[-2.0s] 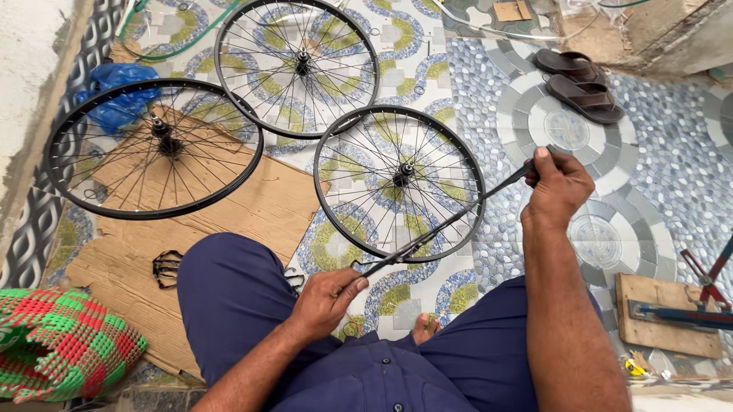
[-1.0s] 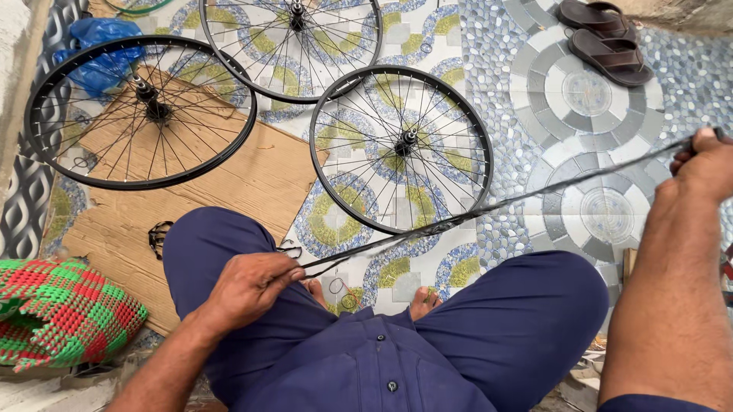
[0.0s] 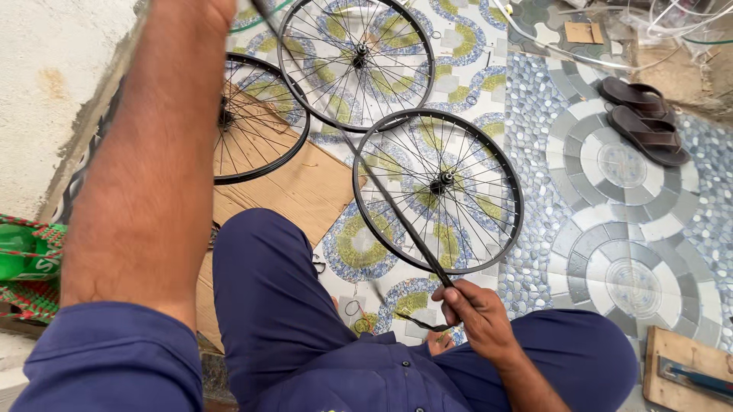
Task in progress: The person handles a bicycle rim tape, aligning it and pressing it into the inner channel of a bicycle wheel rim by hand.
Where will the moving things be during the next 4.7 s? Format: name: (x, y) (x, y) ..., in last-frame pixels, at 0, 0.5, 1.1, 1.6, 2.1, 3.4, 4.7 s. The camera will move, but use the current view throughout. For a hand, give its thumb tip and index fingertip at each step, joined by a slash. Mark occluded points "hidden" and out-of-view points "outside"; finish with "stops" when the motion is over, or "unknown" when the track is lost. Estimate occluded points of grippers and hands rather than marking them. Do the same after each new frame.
black spoked bicycle wheel: (439, 188) (439, 188) (454, 203) (468, 198) (430, 224) (430, 268) (430, 268)
black rim tape loop: (384, 195) (310, 118) (599, 292) (630, 341) (515, 286) (469, 208) (508, 211)
left hand: outside (302, 37)/(314, 46) (382, 202)/(369, 210) (388, 182)/(384, 160) (361, 202)/(363, 172) (418, 177)/(415, 179) (429, 164)/(423, 160)
right hand: (449, 293)/(436, 299) (549, 338)/(536, 341) (674, 310)/(669, 296) (727, 309)/(715, 280) (534, 271)/(545, 251) (524, 246)/(519, 229) (589, 250)/(599, 235)

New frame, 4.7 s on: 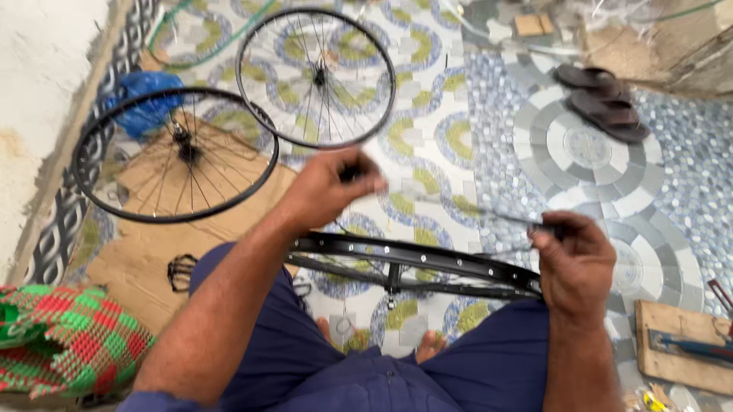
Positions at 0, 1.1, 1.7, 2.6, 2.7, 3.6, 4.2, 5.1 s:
black spoked bicycle wheel: (396, 270) (398, 280) (394, 279) (390, 278) (392, 277) (389, 280) (397, 282) (404, 283)
black rim tape loop: (464, 209) (441, 265) (460, 263) (466, 268) (471, 268) (463, 266) (447, 270) (455, 276)
left hand: (381, 175)/(376, 172) (343, 247)/(322, 254) (336, 249)/(320, 256) (325, 244)/(310, 250) (330, 242)/(316, 249) (328, 246)/(309, 251) (337, 256)/(311, 257) (340, 273)/(367, 275)
right hand: (545, 235)/(552, 219) (565, 285)/(554, 298) (609, 270)/(601, 260) (652, 281)/(633, 297) (666, 290)/(660, 313) (640, 284)/(629, 305) (566, 289)/(552, 287) (561, 291)/(548, 288)

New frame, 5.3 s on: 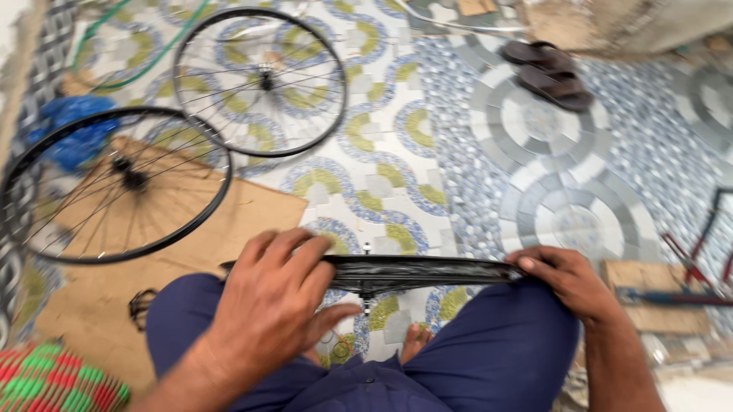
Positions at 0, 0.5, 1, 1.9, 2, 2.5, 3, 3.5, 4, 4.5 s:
black spoked bicycle wheel: (369, 277) (374, 263) (379, 247) (362, 235) (358, 234) (344, 229) (340, 233) (346, 230) (349, 234) (343, 240)
black rim tape loop: (407, 269) (387, 242) (381, 125) (395, 138) (393, 138) (387, 146) (374, 173) (379, 172) (384, 175) (374, 201)
left hand: (346, 314)/(328, 282) (300, 244)/(258, 230) (169, 128)/(141, 149) (183, 163)/(182, 161) (181, 164)/(181, 166) (178, 169)/(182, 173) (197, 181)/(205, 183) (207, 178)/(225, 186) (211, 188)/(229, 193) (208, 195)/(226, 198)
right hand: (523, 261)/(511, 260) (532, 271)/(522, 266) (677, 268)/(643, 232) (614, 267)/(617, 253) (633, 271)/(629, 268) (588, 280)/(599, 266) (546, 288)/(529, 280) (563, 296)/(562, 281) (565, 297)/(573, 286) (567, 301)/(575, 291)

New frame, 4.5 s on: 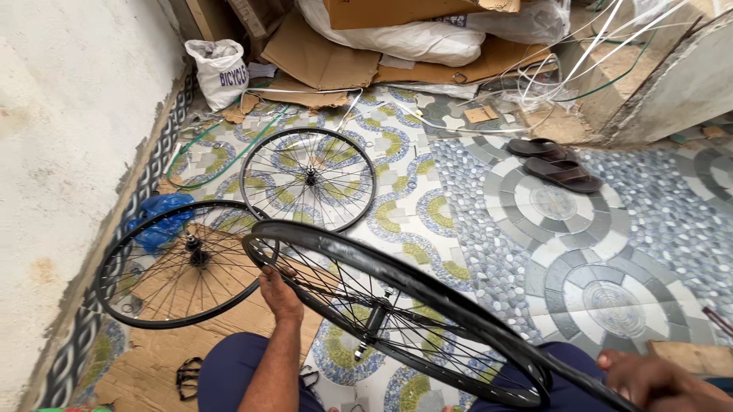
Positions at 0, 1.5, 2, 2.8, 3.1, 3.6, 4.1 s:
black spoked bicycle wheel: (379, 316) (384, 315) (384, 315) (376, 309) (375, 296) (379, 287) (426, 269)
black rim tape loop: (407, 275) (418, 287) (415, 277) (401, 277) (406, 258) (421, 231) (487, 217)
left hand: (266, 270)/(278, 274) (274, 265)/(286, 261) (274, 266)/(287, 268) (280, 268)/(298, 269) (295, 278)/(316, 277) (321, 289)/(344, 295) (392, 306)/(410, 316)
right hand: (611, 380)/(617, 368) (619, 366)/(622, 358) (615, 371)/(612, 363) (609, 400)/(603, 398) (587, 407)/(578, 391) outside outside/(552, 402)

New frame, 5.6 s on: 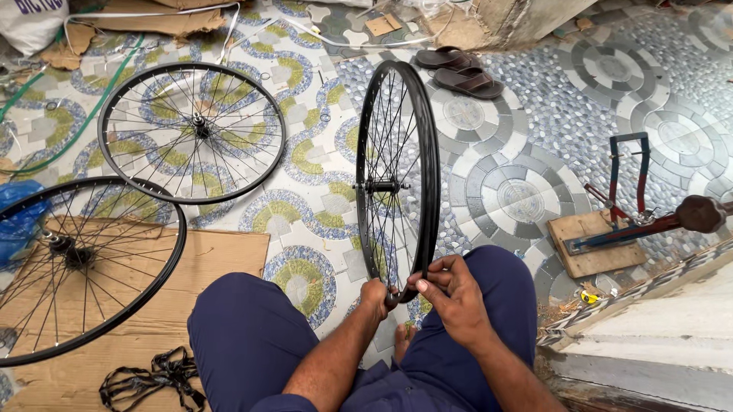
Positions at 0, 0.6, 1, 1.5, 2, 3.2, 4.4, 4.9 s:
black spoked bicycle wheel: (393, 185) (395, 164) (391, 156) (383, 165) (396, 165) (387, 171) (388, 183) (387, 180)
black rim tape loop: (428, 172) (431, 150) (423, 144) (412, 154) (431, 154) (412, 165) (415, 169) (410, 158)
left hand: (377, 277)/(388, 281) (388, 265)/(401, 269) (382, 260)/(385, 248) (409, 261)/(407, 249) (404, 259)/(402, 250) (395, 273)/(393, 260) (392, 290)/(387, 289) (389, 286)/(386, 281)
right hand: (423, 284)/(431, 271) (418, 252)/(425, 237) (416, 215)/(420, 204) (426, 217)/(433, 205) (419, 263)/(423, 249) (421, 182)/(436, 167) (434, 154)/(437, 138) (409, 203)/(410, 179)

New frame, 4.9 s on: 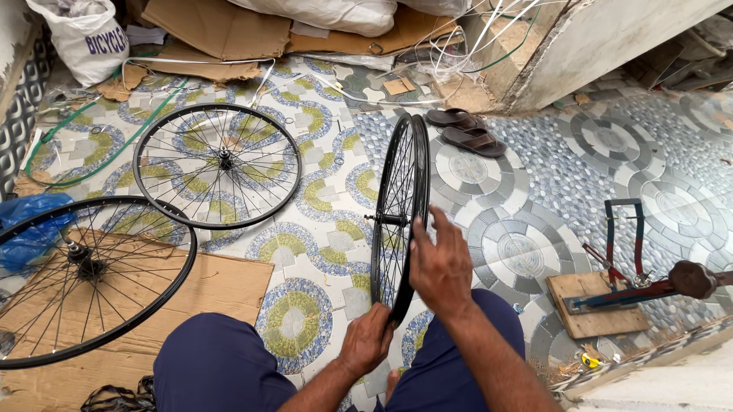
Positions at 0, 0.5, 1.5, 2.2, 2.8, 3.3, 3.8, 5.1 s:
black spoked bicycle wheel: (397, 219) (402, 241) (334, 243) (407, 209) (416, 200) stops
black rim tape loop: (420, 200) (417, 237) hidden hidden hidden hidden hidden hidden
bunch of black rim tapes: (118, 398) (118, 398) (118, 398) (118, 398) outside (127, 407) (132, 344) (272, 254)
left hand: (393, 323)/(389, 317) (394, 305)/(393, 286) (294, 274)/(291, 283) (149, 327)/(139, 317) (149, 390)/(146, 392) (186, 394)/(182, 387) (74, 305)/(59, 286) (60, 354)/(51, 340)
right hand: (416, 241)/(419, 219) (427, 196)/(427, 184) (328, 327)/(330, 310) (426, 262)/(437, 249) (351, 292)/(354, 271) (317, 302)/(314, 277) (330, 299)/(324, 271) (455, 168)/(445, 178)

